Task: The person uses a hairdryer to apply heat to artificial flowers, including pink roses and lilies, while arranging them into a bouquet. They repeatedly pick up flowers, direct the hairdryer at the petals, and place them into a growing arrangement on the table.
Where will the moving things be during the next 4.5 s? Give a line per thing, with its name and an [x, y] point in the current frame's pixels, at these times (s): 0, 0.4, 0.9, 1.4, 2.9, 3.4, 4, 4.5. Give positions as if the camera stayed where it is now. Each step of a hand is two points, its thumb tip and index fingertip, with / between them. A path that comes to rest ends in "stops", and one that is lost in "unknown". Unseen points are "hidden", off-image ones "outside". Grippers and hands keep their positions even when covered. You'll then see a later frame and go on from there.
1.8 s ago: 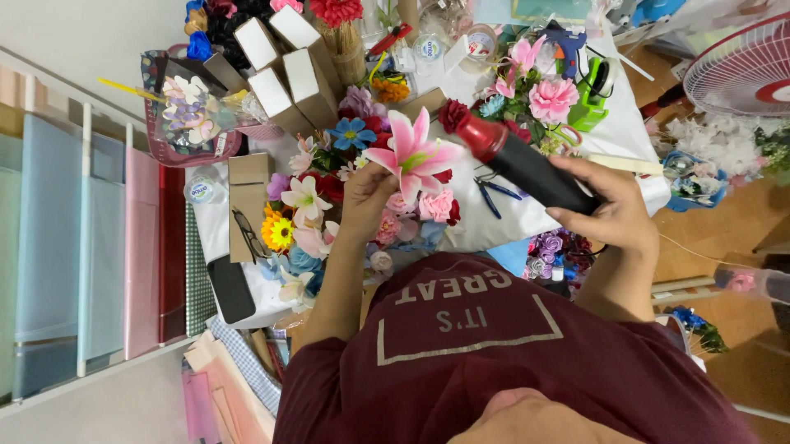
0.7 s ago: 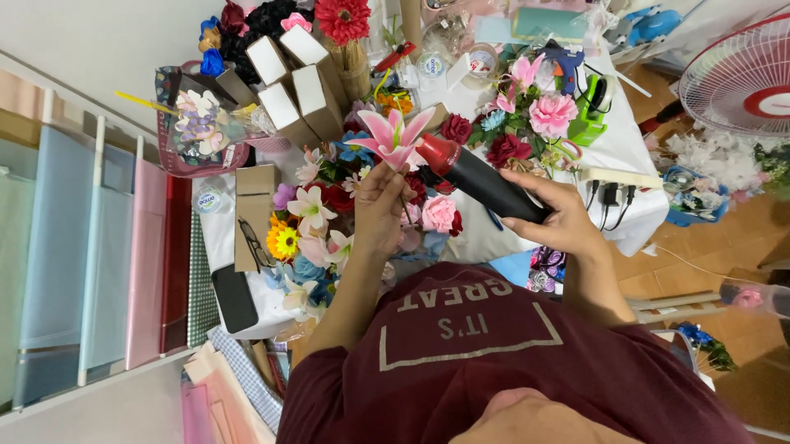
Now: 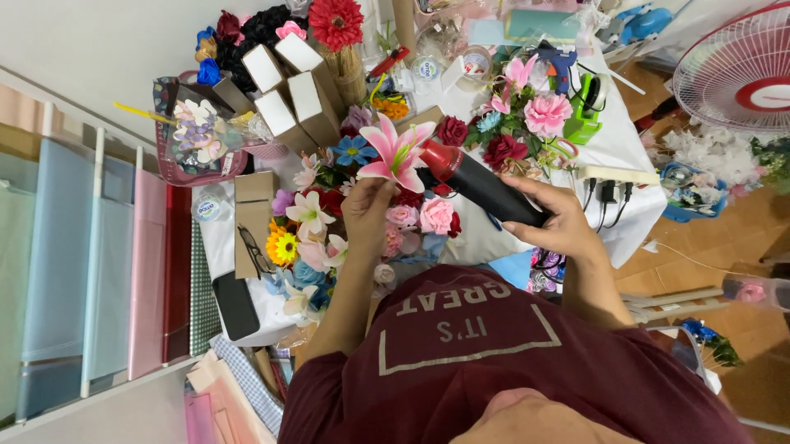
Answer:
black heat gun with red nozzle: [484, 186] [499, 184] [496, 213] [488, 215] [484, 203] [481, 197] [487, 183] [493, 185]
single pink lily: [395, 153] [396, 161] [412, 170] [418, 178] [415, 166] [412, 175] [407, 163] [412, 156]
left hand: [392, 185]/[389, 174] [377, 183]/[382, 174] [383, 184]/[386, 169] [406, 198]/[398, 178] [416, 198]/[414, 180] [397, 195]/[406, 200] [391, 186]/[402, 178] [397, 178]/[406, 166]
right hand: [502, 224]/[503, 179] [519, 224]/[520, 177] [525, 241]/[515, 202] [519, 242]/[507, 203] [515, 234]/[510, 191] [512, 223]/[506, 179] [516, 218]/[511, 173] [525, 224]/[522, 181]

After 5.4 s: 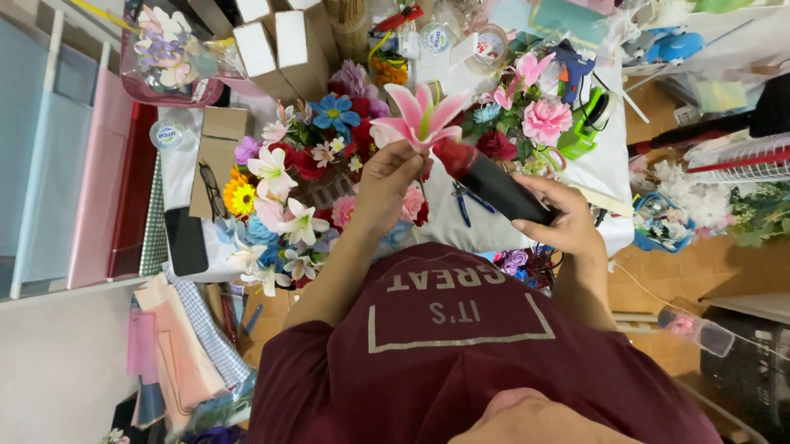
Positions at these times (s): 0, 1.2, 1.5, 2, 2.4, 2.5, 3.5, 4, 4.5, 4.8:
black heat gun with red nozzle: [494, 185] [441, 160] [450, 167] stops
single pink lily: [420, 121] [269, 194] [308, 176] [334, 185] [353, 236] [354, 236] [325, 172] [316, 196] [317, 213] [317, 212]
left hand: [417, 160]/[413, 149] [280, 207]/[271, 201] [301, 189]/[300, 179] [326, 196]/[323, 186] [301, 194]/[304, 186] [295, 201]/[298, 191] [273, 232]/[275, 221] [273, 230]/[273, 220] [278, 234]/[281, 224] [278, 237]/[282, 228]
right hand: [513, 221]/[518, 174] [443, 181]/[448, 153] [441, 154]/[440, 133] [347, 178]/[339, 162] [332, 201]/[309, 193] [336, 211]/[317, 210] [311, 209]/[312, 209] [312, 207]/[318, 207] stops

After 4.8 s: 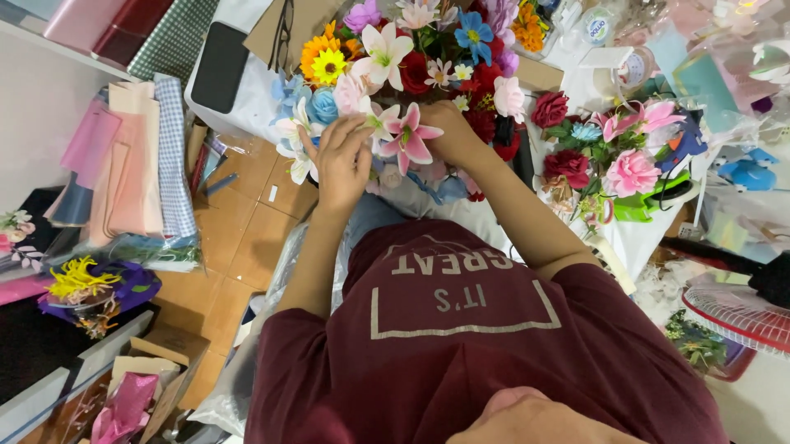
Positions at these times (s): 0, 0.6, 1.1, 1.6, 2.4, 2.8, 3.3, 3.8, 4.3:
single pink lily: [407, 136] [412, 155] stops
leafy stem with two pink lilies: [641, 120] [641, 120] [641, 120] [641, 120] [630, 131] [661, 123] [712, 126] [728, 129] [747, 127]
large pink peony: [631, 173] [631, 173] [631, 173] [643, 176] [643, 190] [649, 193] stops
left hand: [363, 139]/[372, 131] [395, 158]/[402, 149] [530, 199]/[540, 196] [536, 192]/[545, 191] [520, 195]/[528, 192] [520, 190]/[530, 187] [591, 183]/[602, 178] [609, 168]/[625, 148] [613, 191]/[616, 187]
right hand: [403, 132]/[417, 135] [505, 159]/[499, 145] [620, 200]/[623, 196] [639, 185]/[636, 194] [619, 150]/[616, 165] [666, 140]/[661, 153] [734, 137]/[735, 135] [773, 137]/[768, 144] [778, 179]/[768, 169]

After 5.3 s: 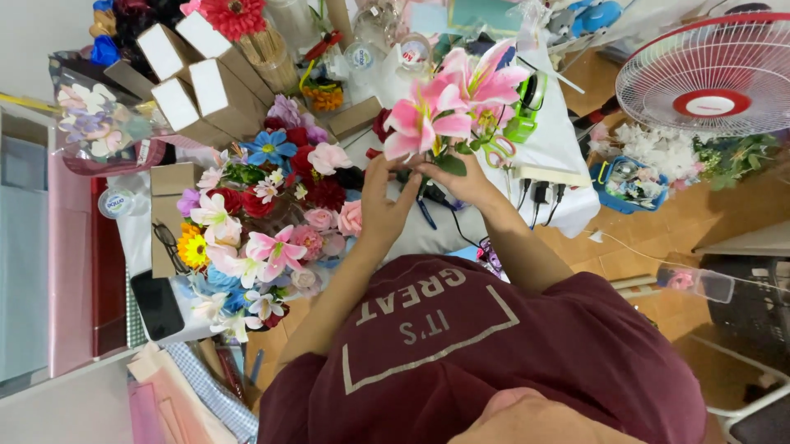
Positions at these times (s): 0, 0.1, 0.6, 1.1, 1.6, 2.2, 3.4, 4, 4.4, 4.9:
black heat gun with red nozzle: [410, 174] [410, 174] [410, 174] [407, 177] [454, 154] [397, 210] [453, 171] [438, 199] [444, 200] [450, 192]
leafy stem with two pink lilies: [452, 101] [441, 111] [391, 115] [362, 122] [359, 112] [327, 106] [326, 118] [345, 130] [341, 127] [334, 116]
left hand: [418, 177]/[403, 156] [424, 171]/[409, 151] [388, 163]/[380, 144] [364, 169]/[353, 151] [340, 162]/[337, 154] [310, 148]/[311, 147] [316, 167]/[306, 153] [326, 182]/[326, 176] [323, 180]/[323, 171] [336, 174]/[326, 162]
right hand: [417, 167]/[417, 147] [416, 178]/[413, 153] [430, 159]/[428, 136] [421, 201]/[420, 176] [487, 187]/[462, 165] [456, 249]/[423, 195] [508, 220]/[477, 166] [502, 230]/[468, 183] [505, 226]/[468, 180] [511, 213]/[470, 174]

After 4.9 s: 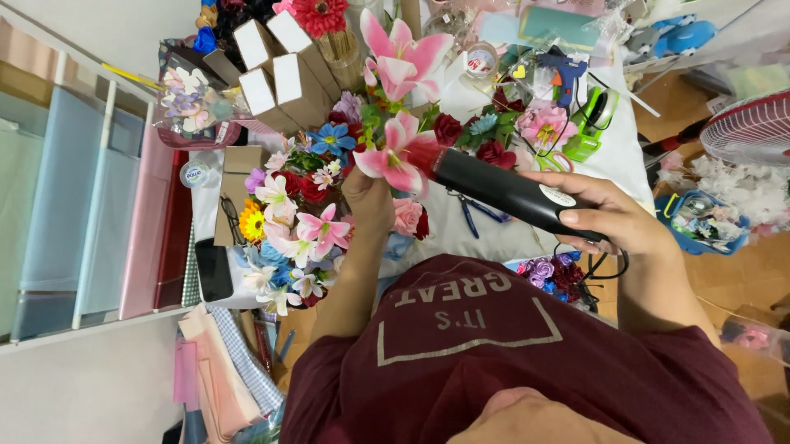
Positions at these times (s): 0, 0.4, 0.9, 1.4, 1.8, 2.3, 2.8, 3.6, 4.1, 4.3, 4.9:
black heat gun with red nozzle: [502, 191] [521, 166] [523, 136] [492, 100] [506, 98] [484, 95] [481, 100] [506, 190] [433, 183] [432, 181] [449, 166]
leafy stem with two pink lilies: [399, 111] [401, 112] [411, 111] [441, 138] [440, 132] [434, 133] [454, 156] [381, 91] [365, 71] [370, 74] [383, 87]
left hand: [392, 165]/[385, 154] [387, 164]/[385, 159] [398, 169]/[391, 155] [426, 185]/[422, 170] [426, 185]/[422, 175] [437, 188]/[432, 178] [440, 187]/[437, 172] [373, 146]/[363, 133] [361, 125]/[359, 110] [363, 124]/[361, 111] [384, 135]/[386, 124]
right hand: [562, 219]/[524, 177] [574, 197]/[540, 155] [535, 246]/[520, 173] [465, 180]/[520, 121] [462, 173]/[517, 119] [457, 174]/[501, 116] [452, 184]/[497, 118] [542, 266]/[530, 186] [461, 253]/[457, 185] [456, 251]/[454, 184] [461, 236]/[470, 168]

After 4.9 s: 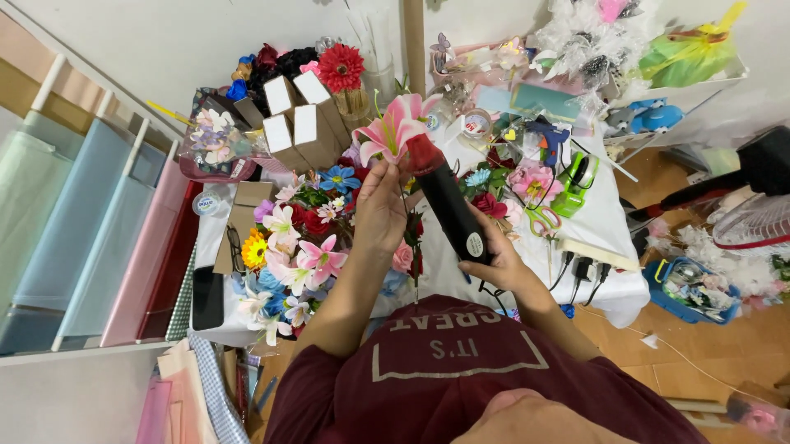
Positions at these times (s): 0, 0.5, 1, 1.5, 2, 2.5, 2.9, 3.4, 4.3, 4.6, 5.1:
black heat gun with red nozzle: [448, 200] [452, 204] [458, 211] [464, 208] [474, 210] [477, 206] [475, 210] [478, 212] stops
leafy stem with two pink lilies: [395, 128] [396, 135] [393, 143] [389, 148] [390, 151] [393, 153] stops
left hand: [393, 168]/[395, 159] [393, 174]/[397, 165] [387, 178]/[390, 171] [382, 184]/[385, 175] [382, 184]/[385, 178] stops
right hand: [457, 265]/[467, 203] [465, 269]/[471, 206] [477, 269]/[476, 207] [492, 263]/[487, 202] [509, 263]/[500, 208] [512, 258]/[505, 204] [513, 260]/[504, 206] [514, 262]/[503, 207] stops

